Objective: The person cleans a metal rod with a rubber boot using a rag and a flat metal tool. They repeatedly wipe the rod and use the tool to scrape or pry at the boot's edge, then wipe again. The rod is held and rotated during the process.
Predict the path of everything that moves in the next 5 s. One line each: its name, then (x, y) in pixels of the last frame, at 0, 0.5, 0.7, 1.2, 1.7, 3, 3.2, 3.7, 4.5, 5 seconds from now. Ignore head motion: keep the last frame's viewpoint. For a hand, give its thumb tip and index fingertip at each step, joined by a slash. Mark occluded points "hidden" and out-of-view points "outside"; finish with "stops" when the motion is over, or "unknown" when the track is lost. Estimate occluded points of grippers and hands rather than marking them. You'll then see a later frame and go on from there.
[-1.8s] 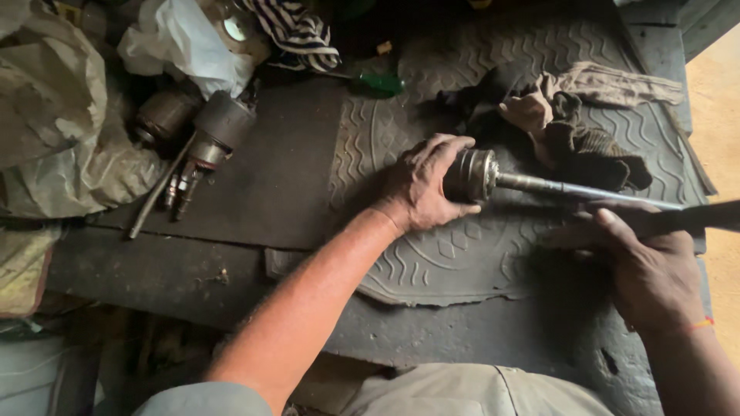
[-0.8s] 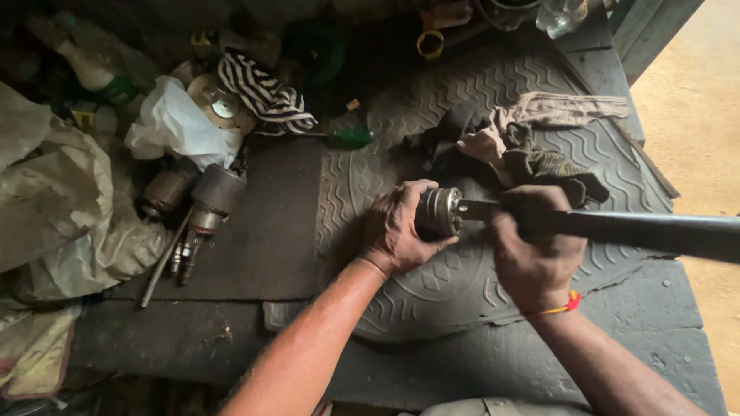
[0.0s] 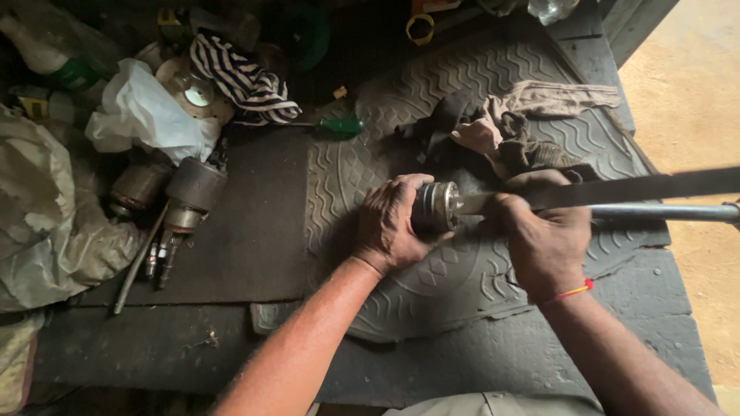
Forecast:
metal axle rod with rubber boot: (607, 211) (582, 208) (597, 210) (595, 208) (604, 206) (599, 207) (599, 204) (594, 197) (577, 206) (589, 203)
flat metal hacksaw blade: (607, 192) (679, 219) outside (719, 321) outside (509, 246) stops
beige rag: (530, 105) (530, 105) (530, 105) (530, 105) (530, 105) (530, 105) (532, 103) outside (462, 45) (462, 45)
dark grey rag: (439, 125) (439, 125) (439, 125) (439, 125) (439, 125) (439, 125) (439, 125) (439, 125) (448, 130) (582, 164)
right hand: (504, 193)/(509, 189) (614, 215)/(608, 198) (695, 260)/(693, 245) (655, 313)/(633, 290) outside (536, 166)/(533, 160) (466, 133)/(475, 108) outside (482, 117)/(469, 102) (561, 175)/(562, 168)

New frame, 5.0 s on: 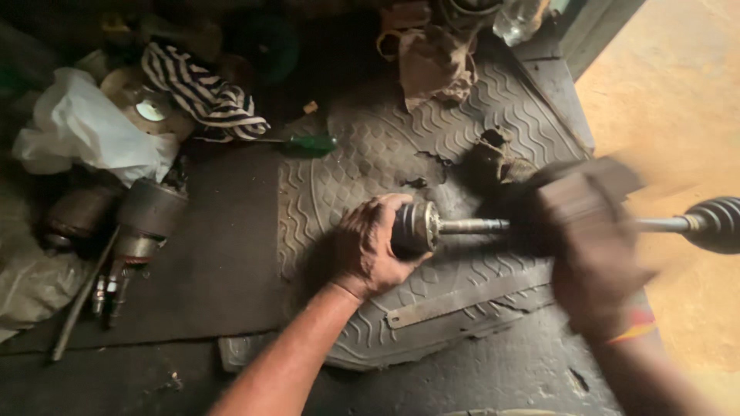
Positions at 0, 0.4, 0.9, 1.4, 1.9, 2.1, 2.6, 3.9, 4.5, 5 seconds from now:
metal axle rod with rubber boot: (561, 226) (565, 229) (567, 223) (559, 225) (557, 227) (558, 223) (575, 225) (563, 229) (579, 223) (563, 217)
dark grey rag: (567, 202) (441, 227) (470, 261) (446, 235) (443, 235) (442, 227) (448, 218) (438, 279) (541, 284) (433, 232)
left hand: (427, 248)/(407, 197) (418, 246)/(406, 197) (425, 249)/(402, 198) (416, 243)/(405, 196) (410, 238)/(403, 197) (411, 236)/(403, 194) (404, 227)/(401, 194) (413, 247)/(402, 197) (420, 256)/(404, 199) (397, 201)/(395, 195)
right hand: (540, 206)/(540, 197) (439, 244)/(434, 218) (436, 199)/(435, 193) (429, 272)/(434, 223) (418, 296)/(407, 233) (404, 291)/(407, 220) (388, 287)/(409, 204) (445, 286)/(429, 249) (560, 266)/(552, 233) (439, 212)/(434, 185)

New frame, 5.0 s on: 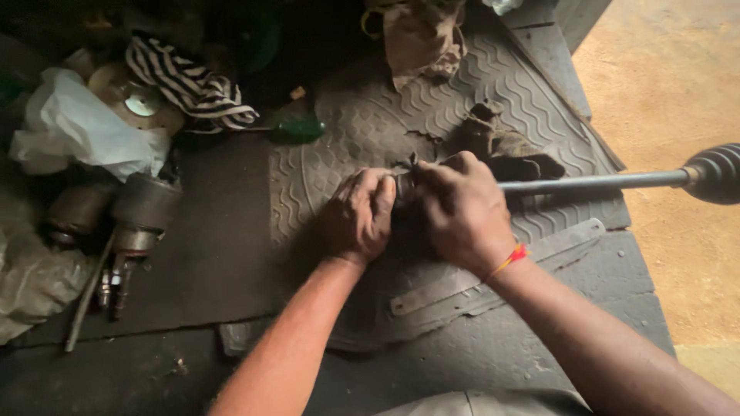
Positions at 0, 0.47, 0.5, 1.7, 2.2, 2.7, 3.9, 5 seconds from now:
metal axle rod with rubber boot: (555, 185) (561, 192) (562, 190) (561, 184) (571, 184) (550, 184) (560, 184) (546, 188)
dark grey rag: (422, 208) (435, 253) (433, 253) (444, 243) (456, 213) (486, 137) (486, 211) (435, 180)
left hand: (387, 181)/(386, 176) (382, 165)/(390, 175) (382, 164)/(390, 175) (376, 164)/(387, 175) (378, 169)/(386, 173) stops
right hand: (429, 189)/(423, 162) (446, 261)/(426, 215) (445, 261)/(427, 220) (448, 263)/(428, 220) (464, 218)/(445, 182) (488, 101)/(471, 83) (512, 205)/(485, 179) (419, 156)/(420, 154)

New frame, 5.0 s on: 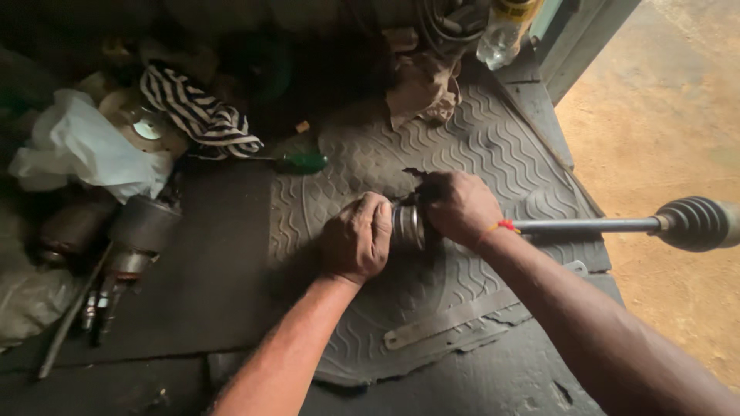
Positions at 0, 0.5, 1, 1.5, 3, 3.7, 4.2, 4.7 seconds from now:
metal axle rod with rubber boot: (538, 228) (538, 227) (547, 229) (559, 224) (558, 231) (540, 241) (539, 223) (545, 231)
dark grey rag: (434, 214) (439, 225) (465, 240) (464, 263) (451, 215) (571, 221) (565, 226) (447, 225)
left hand: (382, 203)/(383, 206) (383, 195)/(383, 203) (388, 202)/(386, 203) (410, 181)/(403, 196) (397, 218)/(397, 208) (407, 288)/(411, 218) (416, 230)/(403, 179) (417, 236)/(399, 185)
right hand: (420, 190)/(420, 188) (430, 242)/(422, 206) (448, 286)/(434, 242) (480, 257)/(466, 239) (458, 175)/(454, 179) (590, 202)/(571, 195) (589, 200)/(565, 191) (432, 230)/(436, 200)

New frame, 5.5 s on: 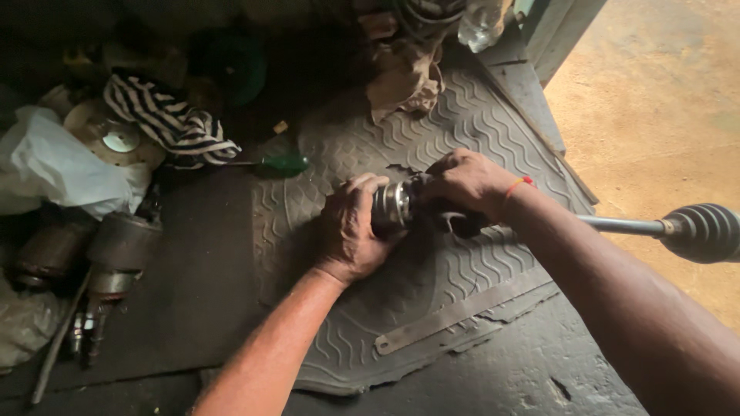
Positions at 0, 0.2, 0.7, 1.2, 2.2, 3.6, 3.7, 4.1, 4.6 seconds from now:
dark grey rag: (445, 210) (435, 202) (493, 218) (441, 298) (451, 299) (517, 296) (538, 267) (374, 199) (360, 181)
left hand: (407, 226)/(384, 179) (406, 227)/(385, 178) (408, 225)/(388, 177) (407, 224)/(390, 178) (408, 227)/(388, 180) (402, 235)/(381, 170) (397, 239)/(377, 173) (392, 239)/(371, 190) (386, 224)/(368, 192)
right hand: (434, 203)/(425, 196) (430, 196)/(421, 191) (494, 239)/(507, 193) (461, 323)/(465, 288) (495, 276)/(507, 265) (570, 264)/(537, 255) (545, 279)/(530, 248) (383, 251)/(380, 199) (380, 250)/(366, 192)

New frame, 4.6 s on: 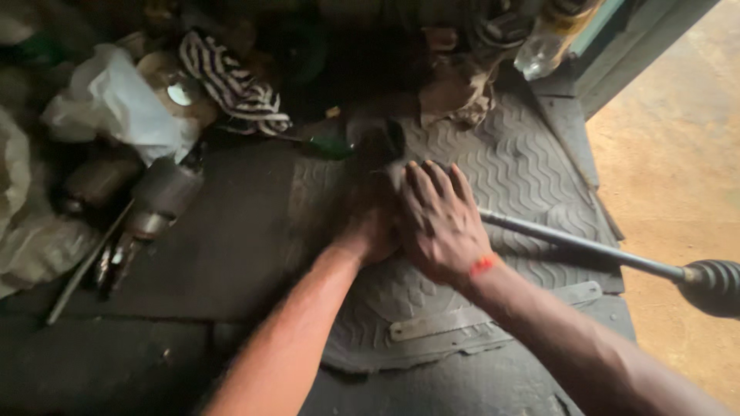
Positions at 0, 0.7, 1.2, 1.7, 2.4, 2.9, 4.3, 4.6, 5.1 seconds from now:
flat metal hacksaw blade: (486, 313) (486, 313) (486, 313) (486, 313) (486, 313) (486, 313) (505, 326) (550, 312) (521, 308)
dark grey rag: (399, 173) (392, 178) (422, 178) (509, 213) (506, 203) (519, 172) (328, 204) stops
left hand: (408, 223)/(396, 188) (422, 223)/(399, 192) (410, 232)/(402, 196) (422, 256)/(406, 229) (421, 274)/(397, 203) (426, 271)/(396, 229) stops
right hand: (404, 244)/(403, 184) (403, 191)/(404, 179) (436, 143)/(441, 145) (529, 205)/(541, 214) (524, 199)/(533, 204) (546, 185)/(533, 197) (473, 338)/(471, 318) (524, 312)/(513, 292) (481, 281)/(476, 252)

